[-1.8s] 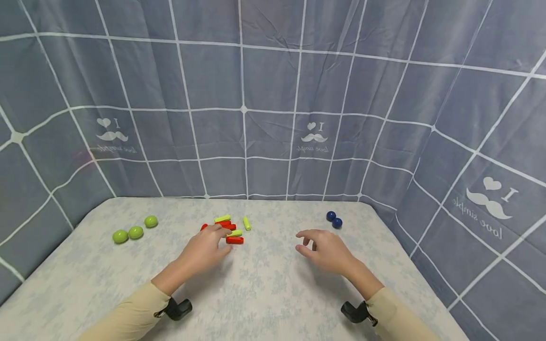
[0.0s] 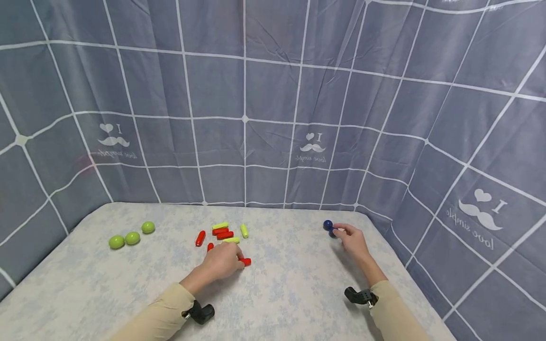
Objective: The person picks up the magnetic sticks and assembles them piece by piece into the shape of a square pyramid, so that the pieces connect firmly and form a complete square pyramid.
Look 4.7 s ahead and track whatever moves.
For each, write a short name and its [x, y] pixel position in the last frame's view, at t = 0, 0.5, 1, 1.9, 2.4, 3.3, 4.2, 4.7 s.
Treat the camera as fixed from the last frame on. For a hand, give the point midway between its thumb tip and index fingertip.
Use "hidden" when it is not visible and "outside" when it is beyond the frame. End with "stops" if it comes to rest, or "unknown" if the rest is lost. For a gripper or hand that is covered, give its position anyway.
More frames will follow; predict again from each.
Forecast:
blue ball: [334, 232] [333, 232] [334, 232] [333, 231] [333, 232] [321, 239] [290, 249] [277, 257]
right hand: [331, 227] [334, 228] [334, 230] [333, 232] [332, 234] [320, 240] [288, 249] [275, 256]

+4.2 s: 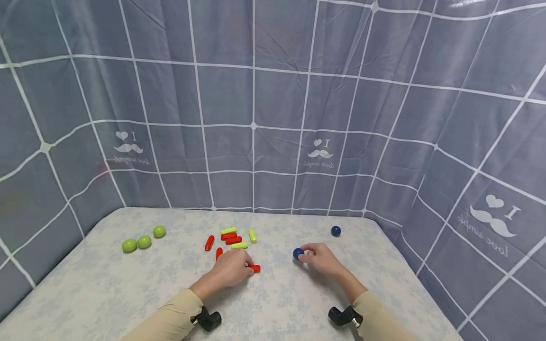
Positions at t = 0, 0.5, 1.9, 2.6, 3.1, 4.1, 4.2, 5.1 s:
red magnetic stick: [254, 269] [255, 267] [267, 265] stops
blue ball: [299, 254] [286, 262] [279, 263] stops
left hand: [250, 272] [251, 270] [263, 267] [251, 255] [213, 245] [158, 225] [153, 226] [154, 232]
right hand: [296, 254] [283, 261] [274, 263] stops

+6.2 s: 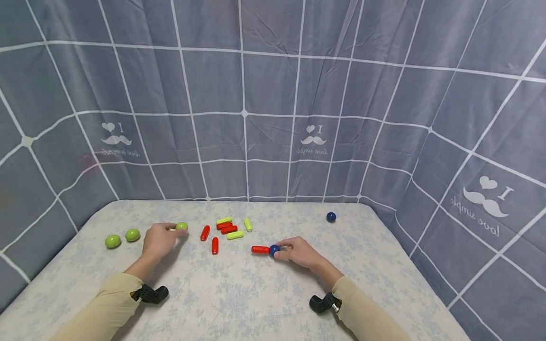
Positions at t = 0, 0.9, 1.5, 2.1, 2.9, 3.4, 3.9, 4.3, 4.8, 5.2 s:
green ball: [182, 228] [226, 249] [239, 255] [245, 254] [253, 265] [263, 270] [266, 271] stops
left hand: [177, 229] [224, 250] [238, 256] [243, 256] [250, 271] [259, 277] [262, 278] [259, 279] [230, 252] [215, 244]
right hand: [271, 251] [271, 252] [270, 252] [270, 252] [271, 247] [263, 244] stops

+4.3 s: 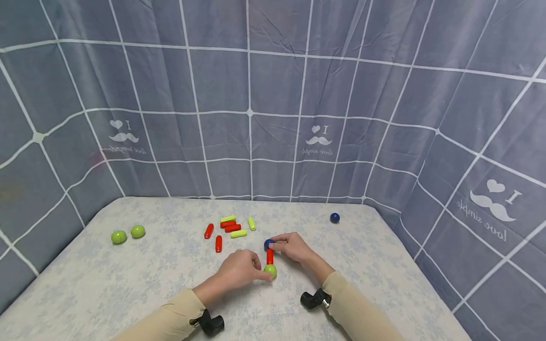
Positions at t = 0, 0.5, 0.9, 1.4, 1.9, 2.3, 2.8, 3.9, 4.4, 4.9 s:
red magnetic stick: [218, 244] [218, 244] [218, 244] [220, 242] [225, 244] [233, 248] [245, 246] [256, 246] stops
left hand: [262, 278] [234, 250] [219, 242] [216, 246] [217, 250] [225, 252] [239, 249] [247, 241] [223, 235] [199, 231]

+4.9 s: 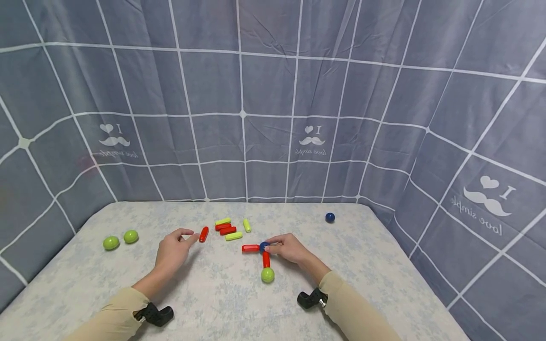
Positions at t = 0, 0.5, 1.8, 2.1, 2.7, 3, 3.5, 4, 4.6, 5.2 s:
green ball: [131, 237] [131, 237] [130, 235] [135, 236] [148, 236] [159, 233] [184, 236] [204, 243] [223, 245] [235, 248]
left hand: [193, 234] [163, 228] [126, 233] [128, 235] [143, 235] [157, 233] [182, 235] [202, 240] [223, 243] [235, 245]

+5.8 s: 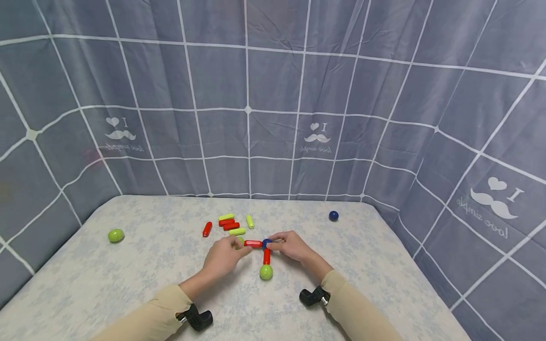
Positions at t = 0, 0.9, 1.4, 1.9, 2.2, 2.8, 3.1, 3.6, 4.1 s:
red magnetic stick: [267, 257] [266, 259] [262, 264] stops
blue ball: [267, 243] [270, 247] [275, 255] [276, 262] [276, 264] stops
green ball: [266, 272] [262, 274] [249, 271] [244, 267] stops
red magnetic stick: [253, 244] [256, 244] [265, 246] [271, 250] stops
green ball: [239, 242] [242, 240] [256, 236] [267, 239] [270, 240] stops
left hand: [245, 252] [260, 278] [251, 275] [247, 272] [247, 272] [248, 270] [248, 270] [245, 265] [225, 246]
right hand: [263, 244] [264, 247] [271, 257] [273, 265] [273, 264] [268, 239] stops

